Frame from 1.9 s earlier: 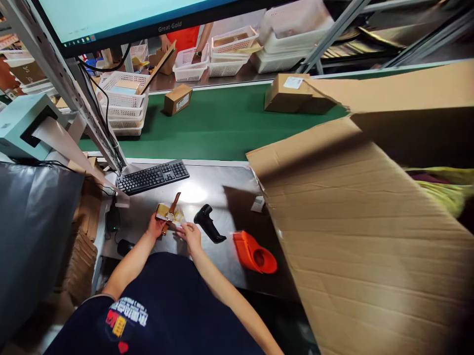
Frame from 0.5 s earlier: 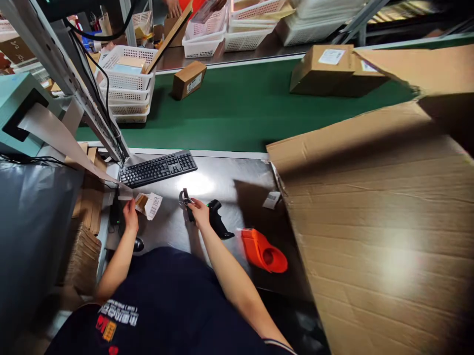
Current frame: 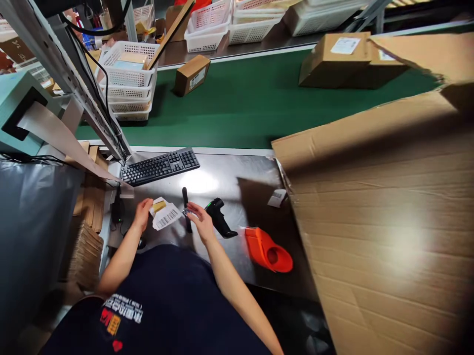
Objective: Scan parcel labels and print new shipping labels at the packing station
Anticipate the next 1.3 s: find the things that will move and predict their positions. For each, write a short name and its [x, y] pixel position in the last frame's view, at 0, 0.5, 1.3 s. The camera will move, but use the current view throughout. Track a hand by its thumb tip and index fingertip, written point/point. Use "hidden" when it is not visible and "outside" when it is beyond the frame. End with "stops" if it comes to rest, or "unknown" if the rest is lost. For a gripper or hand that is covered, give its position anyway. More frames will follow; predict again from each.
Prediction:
small plastic packet with barcode label: [165, 214] [184, 211] [162, 235]
left hand: [155, 198]/[153, 204] [180, 214]/[177, 218] [155, 225]/[151, 227]
right hand: [188, 212]/[188, 203] [195, 206]/[195, 206] [164, 218]/[171, 219]

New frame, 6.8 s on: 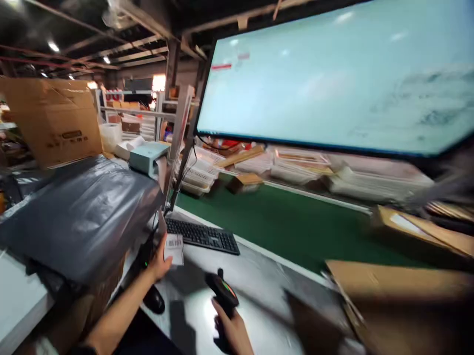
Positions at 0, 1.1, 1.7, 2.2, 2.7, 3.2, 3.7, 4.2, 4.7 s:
small plastic packet with barcode label: [173, 248] [203, 273] [194, 263] [186, 255] [181, 247] [182, 252] [188, 264] [196, 276] [201, 284]
black handheld barcode scanner: [222, 296] hidden hidden [225, 308] [223, 322] [218, 320] [227, 302] [237, 282] [251, 289]
left hand: [169, 261]/[165, 235] [197, 295]/[199, 263] unknown

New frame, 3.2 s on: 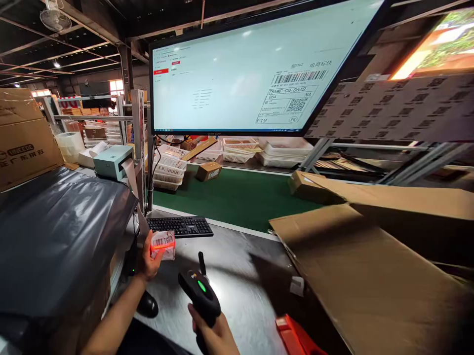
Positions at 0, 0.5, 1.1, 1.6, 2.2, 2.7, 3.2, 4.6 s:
small plastic packet with barcode label: [163, 246] [169, 255] [176, 264] [180, 270] [181, 275] [185, 284] [179, 260] [163, 247]
black handheld barcode scanner: [200, 297] [204, 278] [208, 257] [218, 260] [212, 258] [214, 256] hidden [183, 294]
left hand: [160, 250]/[151, 232] [168, 260]/[152, 236] [175, 259]/[172, 249] [175, 256]/[175, 262] [183, 261]/[176, 268] [180, 257]/[178, 266] [180, 246]/[176, 256] [165, 245]/[159, 243]

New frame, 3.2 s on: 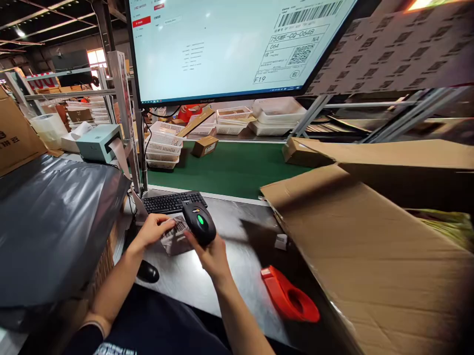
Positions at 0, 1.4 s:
small plastic packet with barcode label: [176, 235] [161, 224]
left hand: [176, 222]/[173, 231] [162, 222]/[156, 221]

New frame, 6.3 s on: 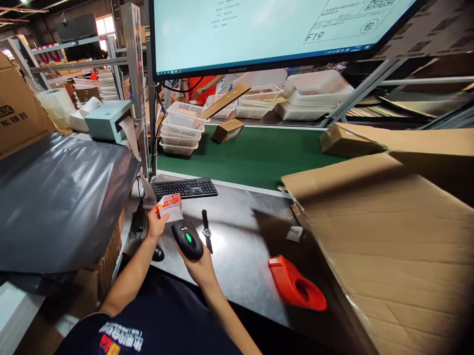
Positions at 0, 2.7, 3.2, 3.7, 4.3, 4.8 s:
small plastic packet with barcode label: [170, 208] [184, 240] [184, 240] [184, 240] [184, 240] hidden
left hand: [170, 214]/[166, 205] [159, 205]/[162, 197] [155, 208]/[157, 202] [155, 205]/[157, 202] [157, 204]/[159, 201] unknown

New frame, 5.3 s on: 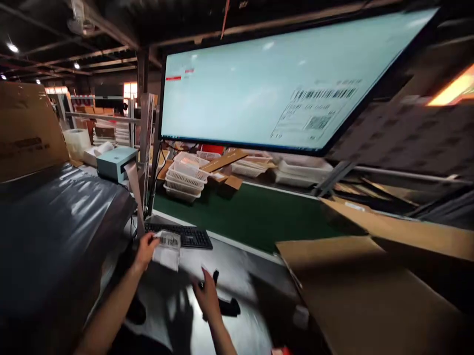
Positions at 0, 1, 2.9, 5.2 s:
small plastic packet with barcode label: hidden [167, 251] [196, 227] [181, 210]
black handheld barcode scanner: [221, 306] [205, 302] hidden hidden
right hand: [194, 280]/[199, 267] [196, 265]/[197, 265] unknown

